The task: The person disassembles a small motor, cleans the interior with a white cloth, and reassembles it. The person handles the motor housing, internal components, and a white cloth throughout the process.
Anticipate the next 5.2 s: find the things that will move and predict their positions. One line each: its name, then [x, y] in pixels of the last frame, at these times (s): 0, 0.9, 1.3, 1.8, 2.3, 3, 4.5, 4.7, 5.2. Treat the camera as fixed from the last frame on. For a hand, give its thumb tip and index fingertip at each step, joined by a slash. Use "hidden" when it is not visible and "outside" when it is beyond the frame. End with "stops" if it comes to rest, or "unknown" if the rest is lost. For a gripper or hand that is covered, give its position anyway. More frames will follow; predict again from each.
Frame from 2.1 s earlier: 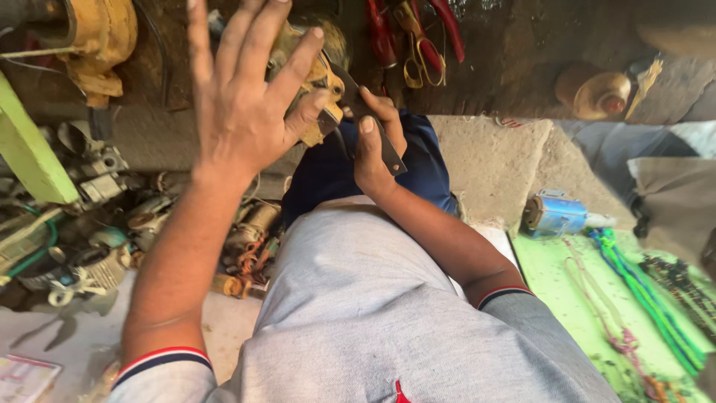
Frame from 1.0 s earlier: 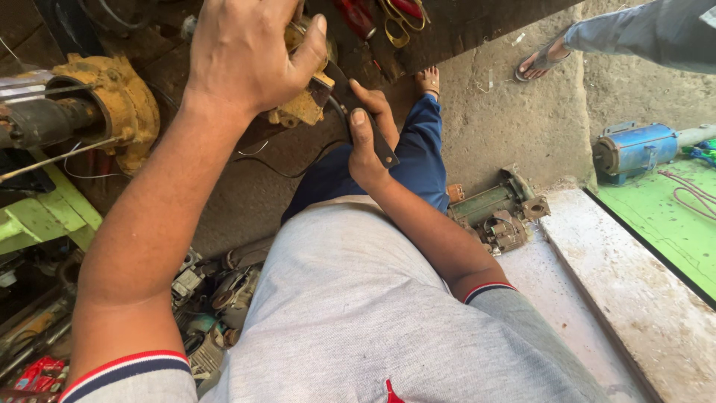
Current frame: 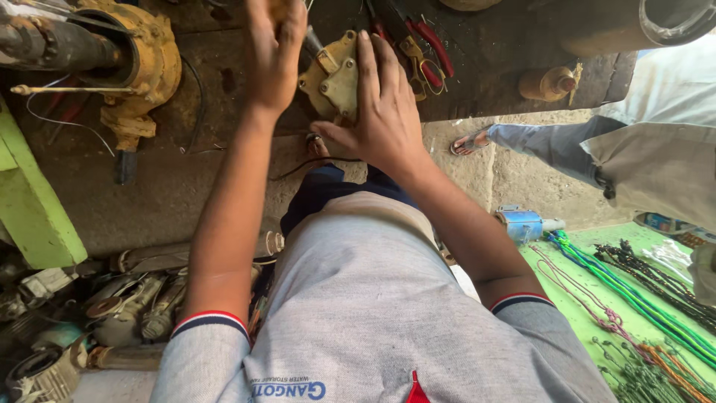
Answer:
cylindrical steel motor housing: hidden hidden hidden [306, 78] [299, 55] [314, 58] [372, 70] stops
yellow motor end cover: [335, 76] [334, 80] [337, 88] [342, 136] [340, 127] [334, 98] [380, 135] [382, 134] [384, 130]
right hand: [321, 127]/[372, 31] [334, 130]/[356, 30] [335, 139]/[360, 43] [338, 145]/[362, 118] [342, 137]/[363, 108] [328, 130]/[358, 59] [419, 128]/[414, 109] [421, 132]/[417, 111] [435, 61]/[424, 52]

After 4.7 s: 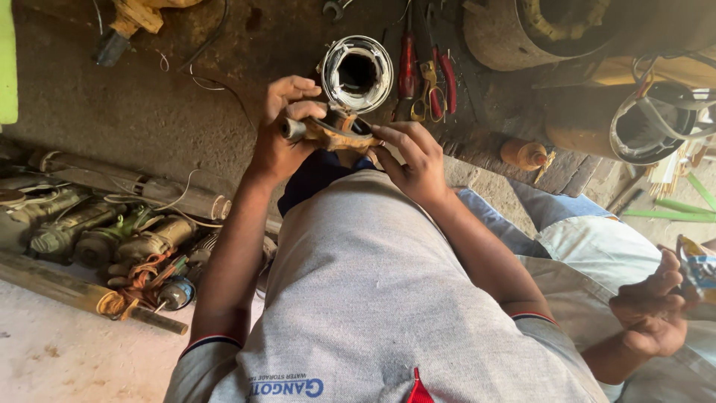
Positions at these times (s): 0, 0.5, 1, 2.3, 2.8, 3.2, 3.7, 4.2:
yellow motor end cover: [338, 133] [341, 131] [346, 131] [346, 133] [347, 133] [349, 135] [359, 137] [356, 131]
white insulation strip: hidden hidden hidden hidden hidden [337, 58] [353, 16] outside
left hand: [337, 140]/[321, 114] [338, 142]/[321, 116] [338, 141]/[325, 118] [342, 147]/[328, 117] [341, 146]/[332, 117] [341, 141]/[333, 118] [338, 143]/[342, 129] [345, 145]/[338, 122]
right hand: [372, 150]/[376, 129] [408, 95]/[403, 83] [395, 50]/[396, 41] [374, 36]/[375, 28] [366, 45]/[371, 17] [411, 37]/[413, 30] [388, 23]/[397, 8] [401, 76]/[400, 40]

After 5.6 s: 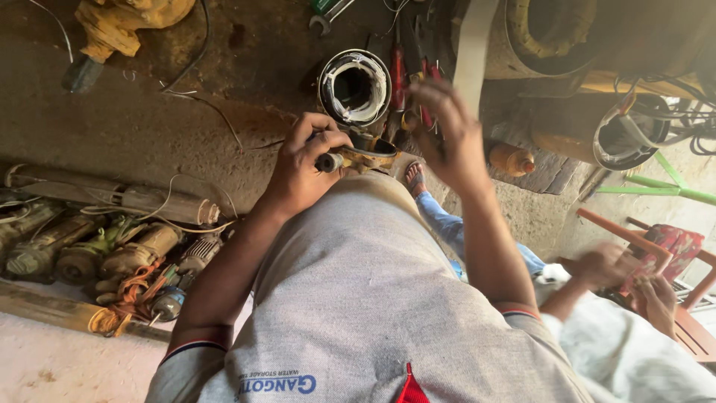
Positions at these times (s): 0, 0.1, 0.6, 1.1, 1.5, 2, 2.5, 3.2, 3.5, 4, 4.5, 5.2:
cylindrical steel motor housing: [354, 87] [354, 87] [354, 87] [354, 87] [325, 36] [316, 47] [315, 49] [301, 52] [298, 38] [301, 34] [303, 30] [305, 6]
yellow motor end cover: [364, 153] [364, 154] [345, 152] [303, 91] [268, 31] [259, 34] [257, 47] [238, 38] [233, 26] hidden hidden outside
brass-handled scissors: [421, 81] [421, 81] [421, 81] [421, 81] [421, 81] [421, 81] [421, 81] [421, 81] [391, 79] [360, 102] [341, 131] [308, 115]
left hand: [354, 169]/[346, 143] [353, 168]/[347, 143] [341, 162]/[333, 129] [349, 160]/[269, 96] [299, 84]/[281, 50] [284, 75]/[273, 41] [286, 86]/[252, 63] [282, 100]/[245, 23] [258, 58]/outside unknown
right hand: [414, 118]/[414, 84] [401, 144]/[399, 113] [370, 169]/[383, 155] [305, 109]/[327, 111] [315, 96]/[306, 72] [455, 80]/[452, 73] [447, 96]/[448, 92] [402, 106]/[412, 79] [403, 100]/[412, 99] [390, 127]/[395, 134] [371, 159]/[370, 162] [353, 125]/[356, 129]

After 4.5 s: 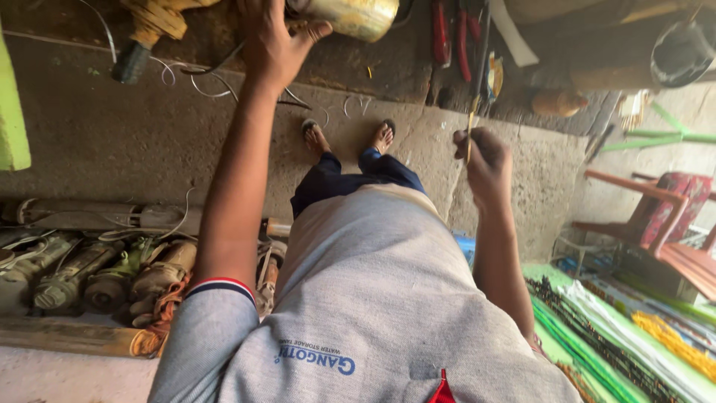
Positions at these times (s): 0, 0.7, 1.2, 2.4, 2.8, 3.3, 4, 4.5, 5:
cylindrical steel motor housing: [352, 15] outside stops
brass-handled scissors: [474, 106] [459, 83] [437, 52] [451, 47] [506, 53] [550, 63] [572, 11] [494, 0] [462, 49]
left hand: [332, 35]/outside [336, 113]/[301, 96] [267, 310]/[271, 290] [229, 208]/[232, 176] [330, 61]/[346, 45] [428, 10]/[445, 5] [308, 64]/[338, 50] [302, 62]/[327, 44] [282, 146]/[295, 128]
right hand: [459, 136]/[455, 139] [444, 103]/[444, 107] [444, 52]/[443, 67] [448, 64]/[442, 73] [475, 98]/[475, 107] [510, 103]/[503, 121] [564, 34]/[508, 62] [507, 36]/[476, 70] [461, 67]/[454, 87]

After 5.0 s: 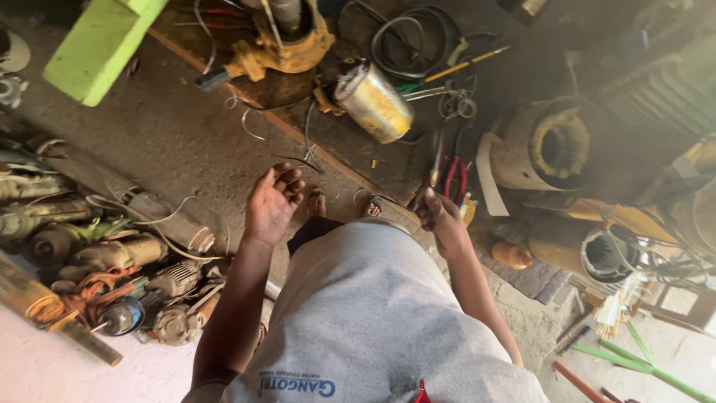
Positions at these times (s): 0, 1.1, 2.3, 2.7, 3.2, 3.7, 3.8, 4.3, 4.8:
cylindrical steel motor housing: [374, 102] [374, 102] [363, 83] [364, 89] [381, 113] [364, 104] [365, 102] [366, 92] [367, 92]
yellow motor end cover: [326, 94] [322, 97] [339, 78] [342, 80] [362, 69] [347, 63] stops
brass-handled scissors: [433, 179] [430, 166] [447, 141] stops
left hand: [268, 172]/[286, 166] [335, 95]/[323, 77] [336, 99]/[328, 46] [329, 93]/[317, 57] [321, 69]/[330, 51] [320, 61]/[322, 61] [319, 62]/[323, 60] [309, 62]/[325, 58] [315, 65]/[328, 60]
right hand: [430, 192]/[421, 204] [420, 177]/[423, 184] [340, 98]/[358, 38] [341, 106]/[352, 57] [344, 121]/[391, 105] [346, 128]/[377, 95] [348, 127]/[377, 92] [359, 123]/[344, 101] [357, 118]/[343, 107]

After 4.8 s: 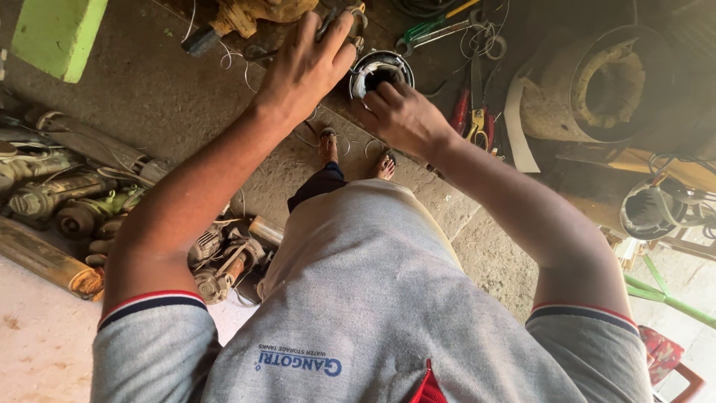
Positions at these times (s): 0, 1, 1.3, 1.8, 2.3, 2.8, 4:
cylindrical steel motor housing: [380, 76] [387, 88] [387, 88] [387, 88] [380, 83] [384, 86] [361, 89]
yellow motor end cover: [348, 29] [357, 36] [354, 39] [358, 41] [355, 41] [359, 42] [323, 79]
left hand: [316, 53]/[331, 46] [319, 48]/[336, 46] [316, 53]/[333, 50] [326, 51]/[325, 55] [317, 49]/[332, 46] [315, 53]/[336, 49] [329, 104]/[349, 40]
right hand: [372, 110]/[355, 100] [412, 138]/[416, 120] [452, 161]/[455, 149] [402, 132]/[409, 109] [369, 116]/[379, 80] [383, 100]/[400, 63] [351, 131]/[362, 64]

